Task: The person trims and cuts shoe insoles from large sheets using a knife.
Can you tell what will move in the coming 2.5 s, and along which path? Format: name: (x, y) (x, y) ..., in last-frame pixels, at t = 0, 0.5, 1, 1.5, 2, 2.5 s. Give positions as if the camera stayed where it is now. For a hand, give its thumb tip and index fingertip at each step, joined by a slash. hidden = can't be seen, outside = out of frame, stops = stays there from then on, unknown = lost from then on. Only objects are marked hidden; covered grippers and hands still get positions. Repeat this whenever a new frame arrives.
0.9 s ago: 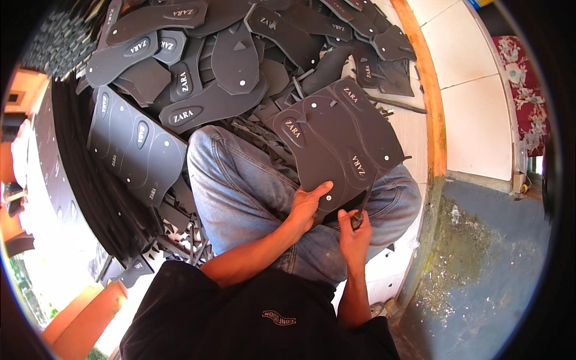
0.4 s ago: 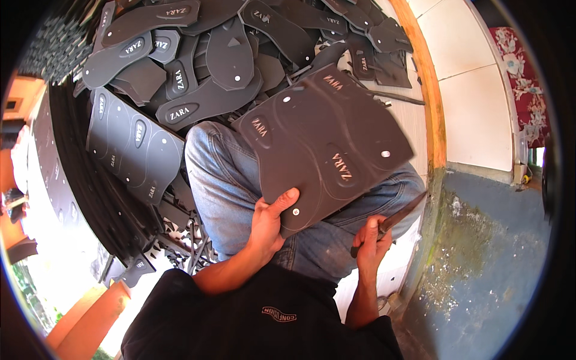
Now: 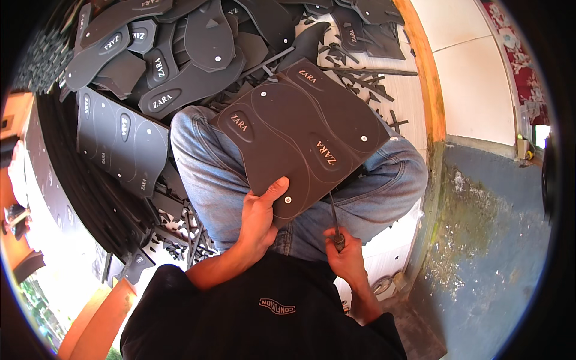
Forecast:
dark ZARA-printed insole sheet: (301, 137) (302, 142) (299, 140) (297, 142) (291, 146) (290, 147)
knife with dark handle: (336, 222) (329, 222) (322, 215) hidden hidden hidden
left hand: (284, 179)/(288, 174) (289, 187)/(289, 180) (287, 190)/(286, 183) (284, 193)/(283, 185) (280, 199)/(280, 187) (280, 201)/(280, 187)
right hand: (329, 240)/(329, 235) (327, 238)/(324, 236) (316, 221)/(317, 223) (302, 205)/(307, 200) (302, 195)/(302, 175) (300, 176)/(301, 159)

